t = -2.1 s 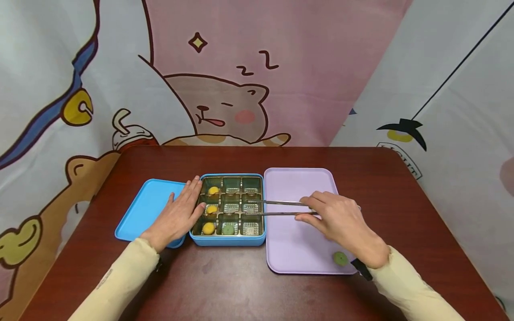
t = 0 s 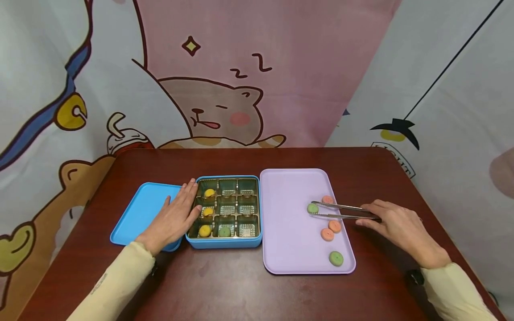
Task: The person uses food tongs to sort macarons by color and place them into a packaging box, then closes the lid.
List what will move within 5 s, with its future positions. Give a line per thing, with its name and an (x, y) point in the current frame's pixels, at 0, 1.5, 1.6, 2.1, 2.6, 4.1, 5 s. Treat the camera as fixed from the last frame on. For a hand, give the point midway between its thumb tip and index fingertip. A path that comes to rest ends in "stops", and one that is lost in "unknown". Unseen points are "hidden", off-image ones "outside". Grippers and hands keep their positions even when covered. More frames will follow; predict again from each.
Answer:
metal food tongs: (347, 211) (327, 205) (322, 204) (304, 201) (286, 199) (257, 200) (260, 196)
green macaron: (312, 209) (295, 201) (290, 201) (270, 198) (250, 200) (226, 205) (226, 210)
right hand: (366, 219) (349, 212) (344, 211) (325, 206) (305, 203) (275, 202) (282, 197)

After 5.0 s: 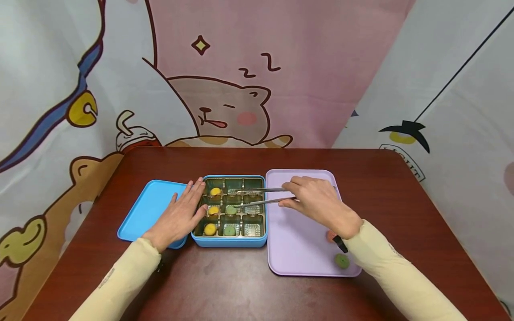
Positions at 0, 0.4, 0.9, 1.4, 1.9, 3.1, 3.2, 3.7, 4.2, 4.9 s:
metal food tongs: (266, 196) (300, 195) (348, 212) (373, 226) (384, 246) (371, 244) (371, 244) (344, 211) (328, 200) (326, 201)
green macaron: (341, 260) (341, 260) (341, 260) (341, 260) (341, 260) (336, 243) (334, 242) (311, 206) (298, 197) (297, 198)
right hand: (288, 198) (321, 201) (372, 224) (394, 235) (402, 250) (395, 250) (394, 249) (367, 217) (349, 205) (347, 208)

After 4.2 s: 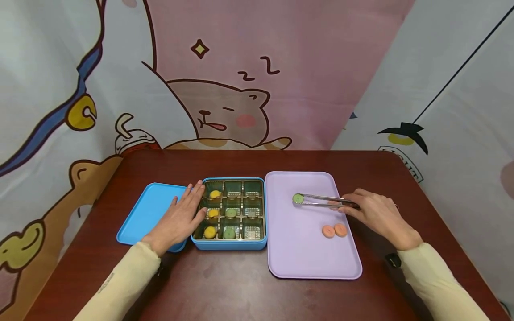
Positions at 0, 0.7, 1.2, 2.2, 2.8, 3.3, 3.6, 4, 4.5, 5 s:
metal food tongs: (328, 202) (326, 202) (324, 200) (270, 185) (260, 186) (259, 185) (266, 180) (294, 181) (333, 188) (362, 205)
green macaron: (298, 199) (296, 200) (294, 197) (240, 186) (231, 189) (235, 194) stops
right hand: (348, 207) (347, 209) (346, 207) (291, 189) (276, 187) (274, 186) (283, 183) (314, 189) (353, 201) (384, 218)

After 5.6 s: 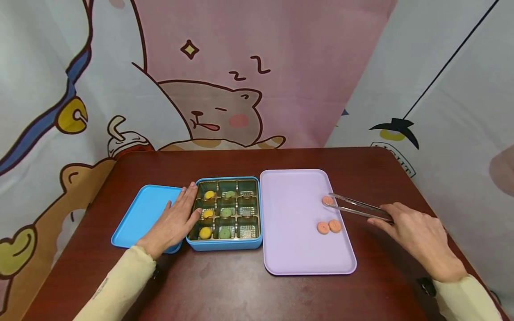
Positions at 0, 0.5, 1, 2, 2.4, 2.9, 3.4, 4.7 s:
metal food tongs: (361, 209) (357, 210) (354, 209) (340, 206) (324, 205) (308, 207) (291, 216) (279, 220)
orange-pink macaron: (328, 201) (326, 203) (323, 202) (309, 200) (292, 200) (273, 204) (256, 216) (247, 228)
right hand: (384, 219) (380, 219) (377, 220) (361, 215) (346, 214) (331, 215) (312, 221) (300, 222)

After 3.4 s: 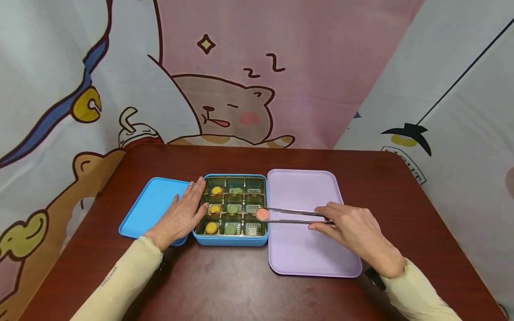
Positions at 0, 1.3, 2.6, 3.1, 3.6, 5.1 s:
metal food tongs: (299, 217) (286, 219) (311, 210) (337, 207) (357, 219) (363, 224)
orange-pink macaron: (263, 215) (253, 226) stops
right hand: (319, 223) (308, 223) (333, 217) (359, 218) (378, 230) (385, 231)

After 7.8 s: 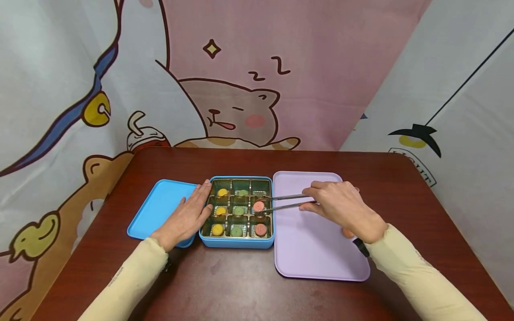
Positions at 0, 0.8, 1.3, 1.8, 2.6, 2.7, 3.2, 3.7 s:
metal food tongs: (291, 202) (304, 202) (334, 211) (364, 221) (389, 235) (390, 235) (385, 235) (360, 228)
orange-pink macaron: (348, 233) (348, 233) (348, 233) (348, 233) (349, 230) (349, 231) (347, 228) (324, 223)
right hand: (309, 204) (324, 206) (355, 219) (384, 232) (411, 245) (412, 246) (408, 244) (382, 235)

